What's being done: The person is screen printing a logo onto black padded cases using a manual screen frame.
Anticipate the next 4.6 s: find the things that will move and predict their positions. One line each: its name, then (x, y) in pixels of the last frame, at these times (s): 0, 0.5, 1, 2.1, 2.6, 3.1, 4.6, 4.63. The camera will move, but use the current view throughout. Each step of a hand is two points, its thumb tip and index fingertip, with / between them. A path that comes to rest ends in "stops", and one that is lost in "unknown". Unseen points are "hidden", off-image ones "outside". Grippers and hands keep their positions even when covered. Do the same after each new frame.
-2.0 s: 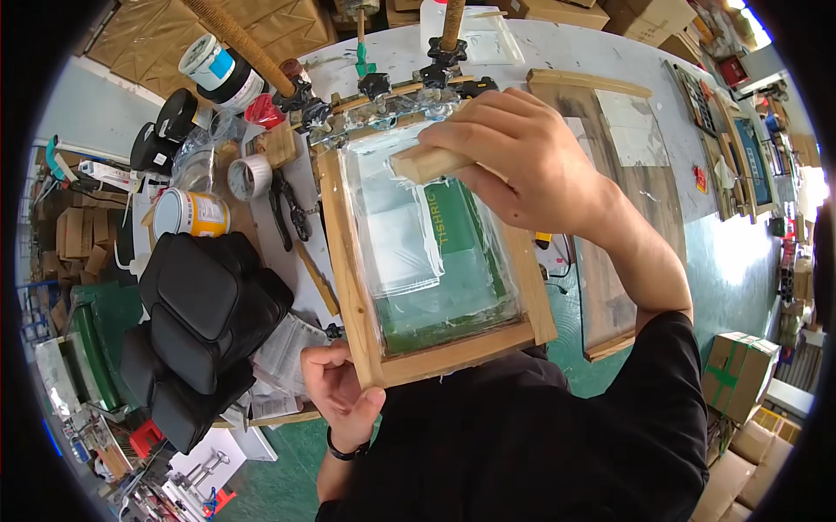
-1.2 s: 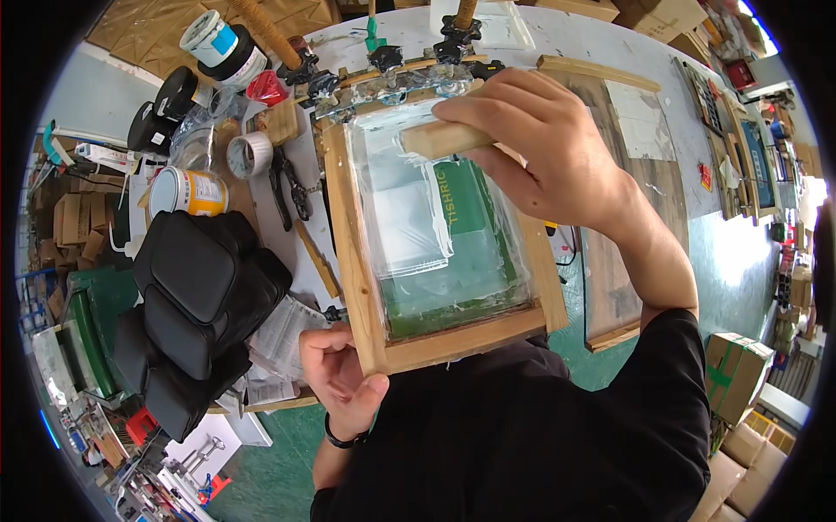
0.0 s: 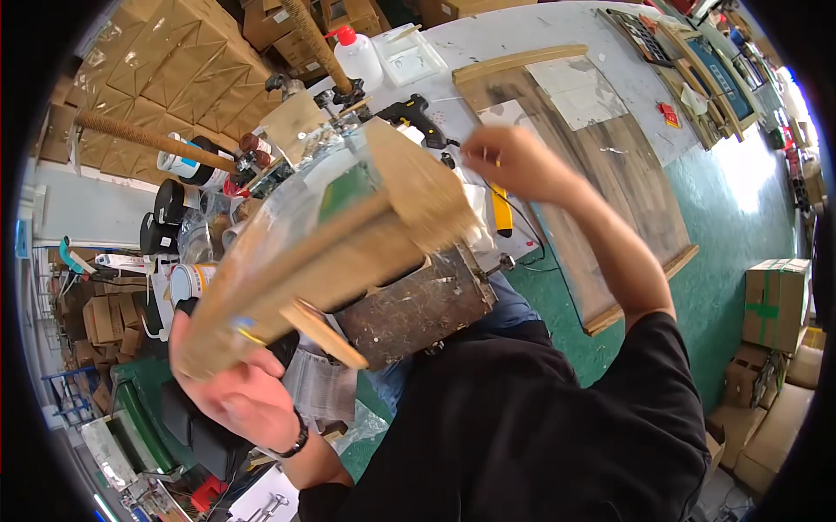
wooden screen printing frame: (327, 235) (272, 196) stops
small white wiping cloth: (478, 215) (463, 199) (426, 293) (381, 324) (390, 313) (390, 305) (417, 342) (407, 339)
white squeeze bottle with red nozzle: (358, 60) (358, 60) (358, 60) (358, 60) (384, 54) (379, 46) (536, 229) (521, 229)
left hand: (208, 407)/(173, 315) (258, 343)/(208, 292) (441, 320)/(431, 283) (396, 351)/(373, 324) (404, 320)/(393, 308) (401, 303)/(392, 295) (436, 336)/(417, 318) (432, 334)/(412, 314)
right hand: (469, 162)/(467, 156) (485, 200)/(482, 193) (461, 314)/(455, 284) (399, 314)/(380, 296) (457, 71)/(448, 53) (359, 55)/(364, 47) (544, 263)/(552, 204) (540, 266)/(545, 197)

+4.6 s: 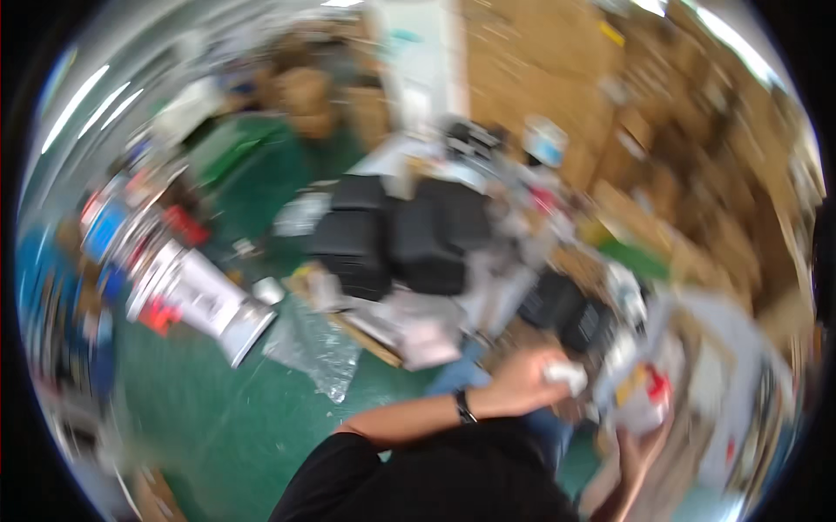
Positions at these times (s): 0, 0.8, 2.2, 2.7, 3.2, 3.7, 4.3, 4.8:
wooden screen printing frame: (640, 248) (640, 248) (640, 248) (640, 248) (640, 248) (640, 248) (640, 248) (620, 308)
small white wiping cloth: (566, 376) (596, 385) (607, 386) (589, 403) (567, 387) (583, 373) (633, 413) (713, 385)
white squeeze bottle with red nozzle: (643, 405) (643, 417) (636, 428) (684, 336) (663, 254) stops
left hand: (565, 392)/(569, 373) (592, 391)/(602, 381) (601, 394)/(613, 383) (583, 409)/(597, 396) (566, 392)/(575, 376) (578, 382)/(583, 362) (577, 328)/(570, 275) (570, 370)/(570, 260)
right hand: (624, 432)/(662, 405) (614, 454)/(646, 414) (610, 456)/(641, 421) (665, 352)/(689, 331) (647, 257)/(655, 247) (676, 348)/(674, 345) (651, 407)/(654, 395) (711, 389)/(716, 376)

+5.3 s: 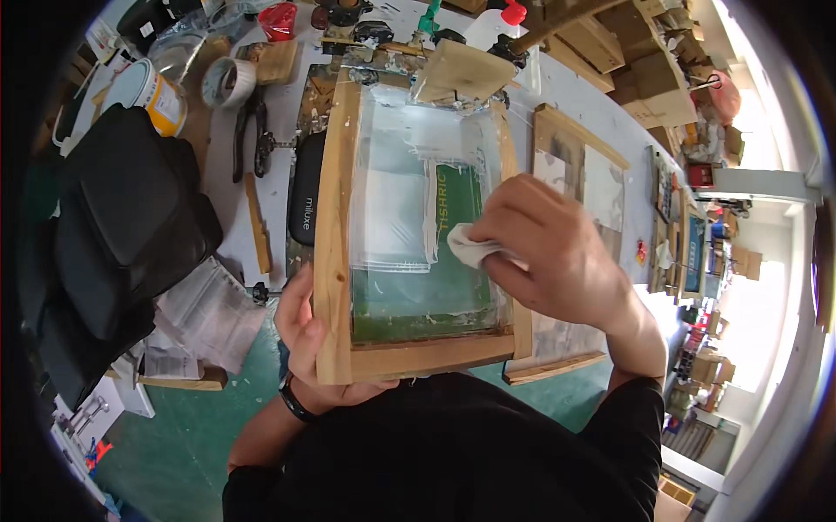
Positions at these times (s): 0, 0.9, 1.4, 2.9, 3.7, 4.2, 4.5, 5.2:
wooden screen printing frame: (418, 235) (433, 233) (433, 230) (436, 228) (429, 235) (426, 234) (425, 237) (447, 226)
small white wiping cloth: (470, 245) (459, 239) (460, 229) (462, 247) (460, 238) (455, 239) (479, 248) hidden
left hand: (404, 381)/(324, 321) (417, 380)/(345, 322) (417, 382)/(345, 321) (416, 372)/(356, 323) (415, 379)/(345, 323) (413, 381)/(338, 325) (411, 385)/(336, 325) (372, 413)/(295, 321)
right hand: (500, 258)/(483, 244) (489, 239)/(472, 236) (492, 241)/(474, 238) (488, 239)/(471, 236) (487, 233)/(470, 232) (486, 232)/(467, 233) (515, 238)/(503, 234) (447, 265)/(403, 254)

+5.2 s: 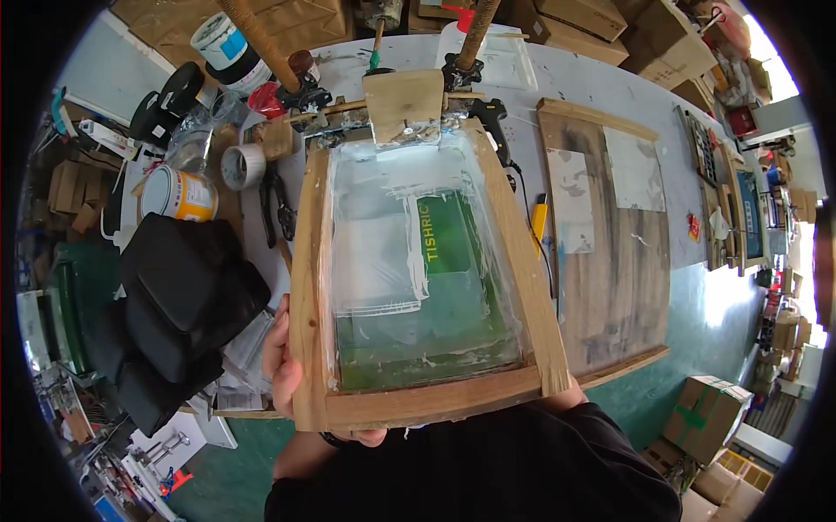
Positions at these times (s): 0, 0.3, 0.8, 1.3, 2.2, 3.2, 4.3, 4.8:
small white wiping cloth: hidden hidden hidden hidden (566, 245) (458, 229) (451, 223) (451, 237)
left hand: (378, 432)/(292, 363) (382, 437)/(298, 369) (373, 439)/(293, 375) (373, 444)/(285, 356) (388, 414)/(325, 371) (381, 371)/(341, 333) (384, 366)/(346, 351) (396, 375)/(358, 356)
right hand: (476, 286)/(432, 283) (465, 291)/(419, 292) (452, 289)/(407, 293) (448, 264)/(403, 265) (561, 259)/(560, 234) (488, 226)/(460, 229) (484, 225)/(458, 231) (485, 241)/(458, 247)

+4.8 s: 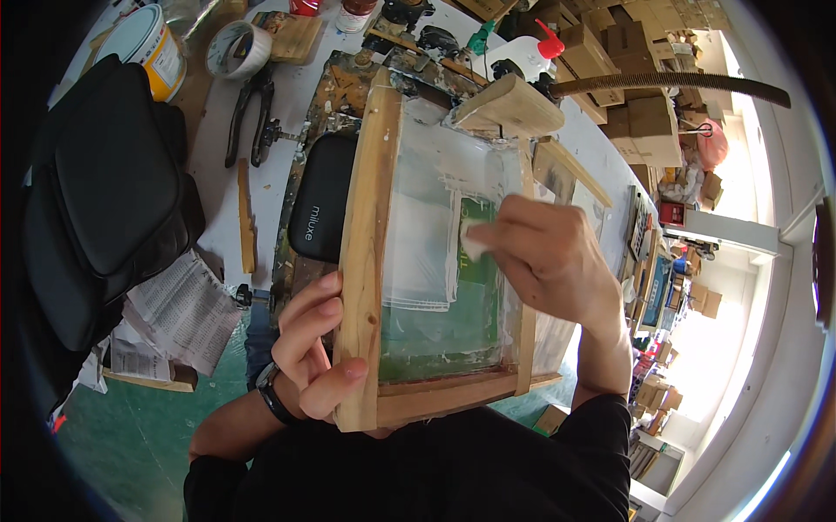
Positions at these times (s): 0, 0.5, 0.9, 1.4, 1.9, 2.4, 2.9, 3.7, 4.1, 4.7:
wooden screen printing frame: (438, 258) (438, 257) (442, 258) (463, 265) (544, 277) (543, 276) (560, 277) (617, 265) (647, 239) (647, 239)
small white wiping cloth: (473, 239) (474, 243) (477, 224) (469, 281) hidden hidden hidden (573, 162) (565, 118) (565, 118)
black padded case with printed logo: (321, 198) (321, 198) (321, 198) (321, 198) (321, 198) (321, 198) (321, 198) (321, 198) (321, 198) (348, 191)
left hand: (383, 372)/(358, 350) (392, 377)/(359, 349) (401, 391)/(361, 361) (387, 418)/(345, 357) (391, 447)/(351, 377) (379, 440)/(329, 375) (370, 445)/(334, 375) (320, 489)/(167, 76) (407, 367)/(426, 293) (440, 159)/(461, 121)
right hand: (503, 255)/(482, 253) (506, 258)/(484, 254) (504, 232)/(482, 225) (502, 277)/(483, 276) (492, 286)/(482, 259) (419, 282)/(368, 265) (399, 261)/(353, 242) (569, 165)/(580, 151) (543, 151)/(563, 141) (525, 216)/(533, 204)

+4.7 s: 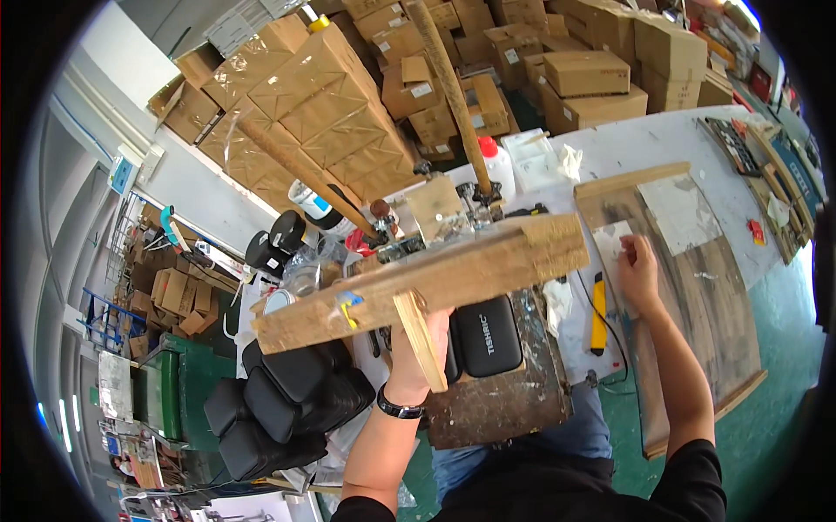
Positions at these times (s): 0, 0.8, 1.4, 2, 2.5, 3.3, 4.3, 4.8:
black padded case with printed logo: (468, 339) (484, 366) (473, 349) (484, 323) (501, 381) (347, 481) (322, 480) (322, 480)
plain black padded case: (285, 385) (285, 385) (285, 385) (285, 385) (285, 385) (285, 385) (419, 424) (467, 331)
left hand: (437, 297)/(439, 268) (451, 346)/(438, 307) (447, 361)/(435, 326) (500, 366)/(495, 294) (499, 429)/(479, 357) (381, 499)/(359, 471) (372, 420)/(388, 374) (436, 357)/(399, 324)
right hand: (626, 257)/(622, 241) (626, 257)/(622, 245) (628, 262)/(624, 252) (632, 248)/(629, 237) (633, 236)/(630, 228) (633, 239)/(630, 233) (480, 445)/(458, 423) (509, 338)/(512, 291)

